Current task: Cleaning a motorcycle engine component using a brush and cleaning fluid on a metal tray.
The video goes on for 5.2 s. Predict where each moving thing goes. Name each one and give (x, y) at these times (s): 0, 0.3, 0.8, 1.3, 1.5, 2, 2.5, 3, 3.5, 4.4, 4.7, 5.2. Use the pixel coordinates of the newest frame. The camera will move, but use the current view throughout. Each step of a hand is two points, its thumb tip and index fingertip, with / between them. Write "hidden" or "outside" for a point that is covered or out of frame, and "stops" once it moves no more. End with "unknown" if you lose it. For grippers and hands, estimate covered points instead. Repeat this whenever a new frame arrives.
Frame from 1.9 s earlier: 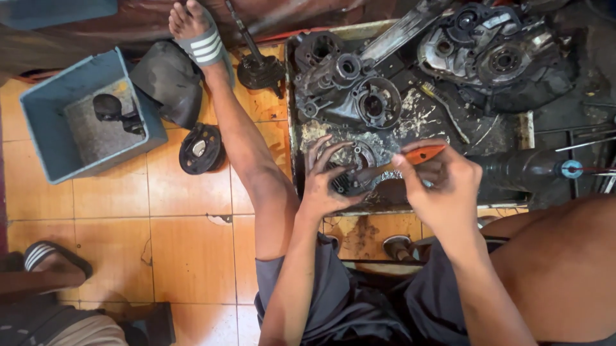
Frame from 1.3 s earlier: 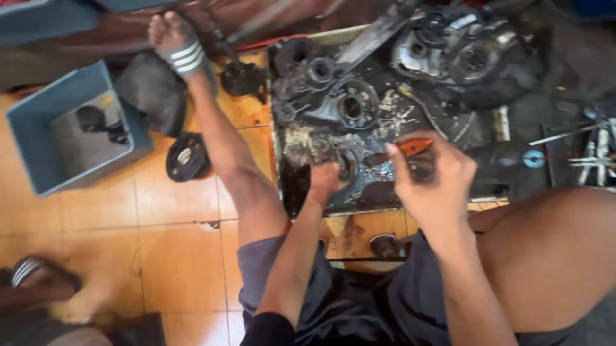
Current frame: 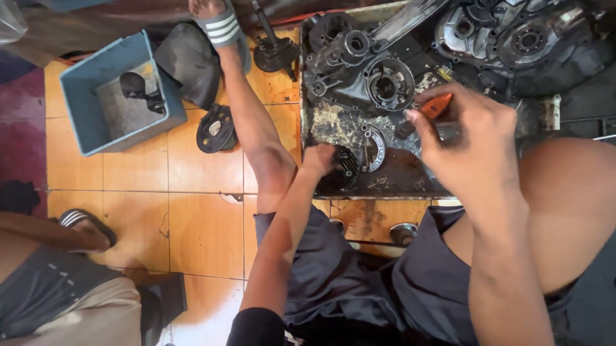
orange-handled cleaning brush: (425, 112) (436, 122) (461, 134) (476, 135) (473, 137) (479, 143) (481, 143) (478, 143) (476, 142) (476, 144) (475, 136) (419, 128)
left hand: (341, 167)/(330, 154) (355, 176)/(357, 173) (367, 172)/(387, 159) (351, 167)/(385, 159) (359, 178)/(378, 166) (361, 174)/(383, 160) (355, 180)/(362, 177) (358, 181)/(368, 173) (361, 181)/(364, 180) (359, 178)/(368, 171) (378, 156)/(381, 156) (364, 164)/(365, 151)
right hand: (416, 112)/(421, 111) (431, 121)/(434, 123) (456, 132)/(456, 127) (468, 135)/(469, 132) (467, 140)/(466, 131) (476, 147)/(470, 133) (478, 148)/(476, 132) (474, 146)/(473, 142) (470, 146)/(473, 149) (473, 149)/(469, 141) (467, 138)/(469, 129) (423, 118)/(430, 117)

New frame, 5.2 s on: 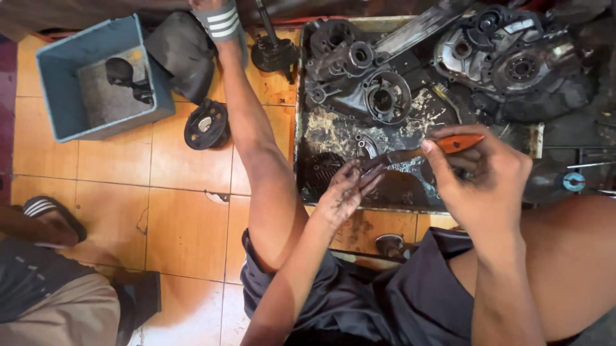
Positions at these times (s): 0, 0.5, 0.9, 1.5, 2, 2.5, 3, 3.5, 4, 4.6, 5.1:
orange-handled cleaning brush: (424, 151) (408, 146) (406, 147) (408, 144) (412, 146) (406, 147) (401, 146) (400, 143) (395, 144) stops
small dark metal engine part: (360, 172) (349, 164) (349, 162) (349, 158) (350, 162) (351, 162) (349, 161) (351, 160) stops
left hand: (358, 176)/(359, 163) (348, 169)/(349, 158) (347, 169)/(336, 166) (339, 167)/(349, 150) (346, 172)/(351, 153) (349, 171)/(359, 150) (347, 171)/(353, 152) (351, 170)/(357, 148) (345, 164)/(349, 139) (343, 160)/(351, 141) (350, 161)/(358, 141)
right hand: (429, 142)/(435, 141) (406, 138)/(415, 136) (405, 137)/(414, 135) (404, 136)/(414, 133) (408, 135)/(418, 133) (404, 137)/(414, 135) (398, 137)/(407, 137) (396, 132)/(404, 134) (393, 134)/(397, 137) (389, 139)/(396, 132) (394, 132)/(400, 128)

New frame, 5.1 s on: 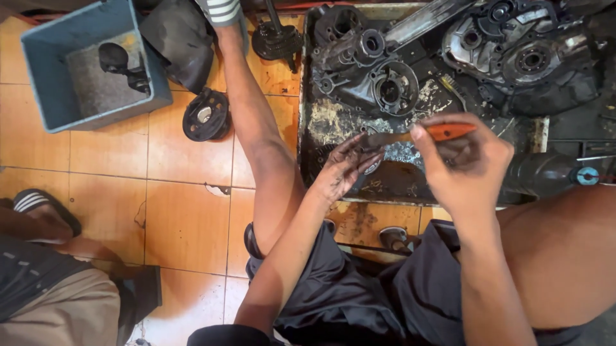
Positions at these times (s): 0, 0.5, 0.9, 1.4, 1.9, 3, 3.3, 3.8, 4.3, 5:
orange-handled cleaning brush: (417, 136) (413, 141) (426, 141) (423, 138) (425, 140) (419, 146) (421, 144) (420, 143) (419, 145) (405, 159)
left hand: (359, 155)/(366, 134) (361, 153)/(364, 140) (368, 158)/(365, 143) (365, 154)/(366, 140) (366, 152)/(365, 136) (372, 163)/(371, 136) stops
right hand: (416, 127)/(421, 123) (412, 132)/(419, 131) (425, 130)/(437, 129) (419, 133)/(426, 131) (420, 141)/(422, 136) (414, 142)/(420, 140) (421, 142)/(427, 135) (419, 139)/(423, 137) (418, 143)/(425, 136) (397, 157)/(404, 152)

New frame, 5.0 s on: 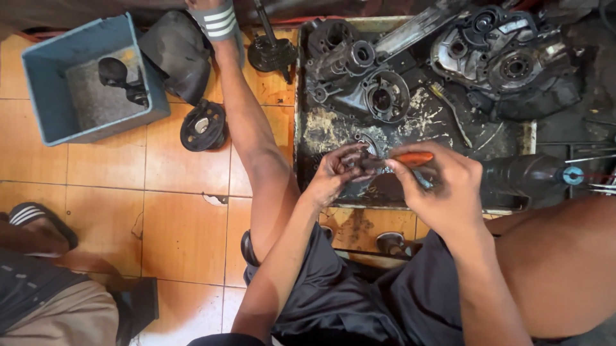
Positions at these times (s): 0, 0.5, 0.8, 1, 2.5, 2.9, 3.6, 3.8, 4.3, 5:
orange-handled cleaning brush: (395, 161) (412, 149) (407, 153) (405, 153) (381, 167) (374, 176) (412, 149) (379, 168) (382, 164) (397, 154)
left hand: (365, 170)/(365, 143) (355, 166)/(363, 147) (351, 161)/(365, 146) (348, 158)/(369, 146) (334, 153)/(359, 141) (343, 152)/(370, 138) (343, 158)/(355, 157) (341, 160)/(345, 159) (336, 150)/(359, 139) (338, 148)/(360, 138)
right hand: (387, 160)/(393, 155) (407, 147)/(413, 145) (407, 153)/(412, 144) (403, 152)/(410, 145) (374, 167)/(381, 164) (378, 170)/(384, 168) (410, 147)/(416, 146) (377, 169)/(384, 171) (378, 165)/(389, 170) (396, 154)/(401, 152)

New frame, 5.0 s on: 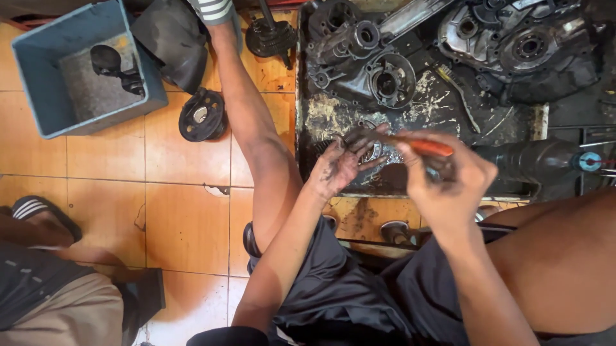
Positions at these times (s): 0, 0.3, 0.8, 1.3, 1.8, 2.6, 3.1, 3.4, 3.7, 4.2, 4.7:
orange-handled cleaning brush: (404, 142) (394, 151) (403, 151) (368, 171) (387, 152) (418, 139) (404, 142) (412, 142) (419, 137) (423, 138) (424, 138)
small dark metal engine part: (355, 141) (353, 140) (354, 140) (351, 138) (351, 141) (356, 136) (349, 143) (349, 144) (348, 144) (344, 147) (345, 142)
left hand: (341, 137)/(365, 125) (344, 144)/(360, 125) (342, 137)/(359, 127) (342, 142)/(359, 132) (337, 135)/(349, 127) (349, 152)/(360, 121) (346, 156)/(357, 129) (340, 160)/(358, 134) (343, 156)/(353, 129) (340, 164)/(340, 138) (329, 154)/(349, 121)
right hand: (403, 143)/(408, 141) (385, 150)/(398, 158) (399, 150)/(409, 152) (363, 173)/(371, 172) (384, 156)/(394, 161) (418, 139)/(426, 135) (403, 143)/(414, 138) (410, 136)/(419, 132) (420, 129)/(432, 129) (423, 129)/(436, 129) (423, 134)/(434, 131)

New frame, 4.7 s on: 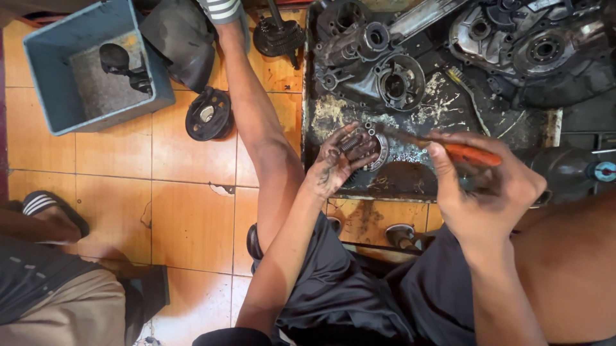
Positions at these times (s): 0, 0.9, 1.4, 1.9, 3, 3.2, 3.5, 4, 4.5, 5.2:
orange-handled cleaning brush: (435, 146) (420, 147) (419, 151) (412, 157) (415, 154) (420, 148) (420, 150) (420, 138) (437, 135) (445, 164)
small dark metal engine part: (352, 145) (356, 149) (350, 149) (351, 147) (353, 146) (352, 146) (352, 148) (355, 144) (363, 144) (363, 155)
left hand: (336, 158)/(357, 124) (354, 160)/(365, 120) (350, 162)/(355, 119) (352, 158)/(350, 115) (350, 159)/(348, 112) (356, 158)/(350, 115) (356, 160)/(349, 115) (358, 154)/(359, 120) (362, 152)/(365, 131) (377, 167)/(382, 146)
right hand: (434, 142)/(445, 140) (418, 147)/(422, 140) (419, 149)/(430, 144) (411, 160)/(419, 150) (412, 152)/(420, 147) (417, 149)/(425, 142) (419, 146)/(429, 145) (420, 132)/(428, 129) (444, 124)/(453, 120) (473, 162)/(478, 167)

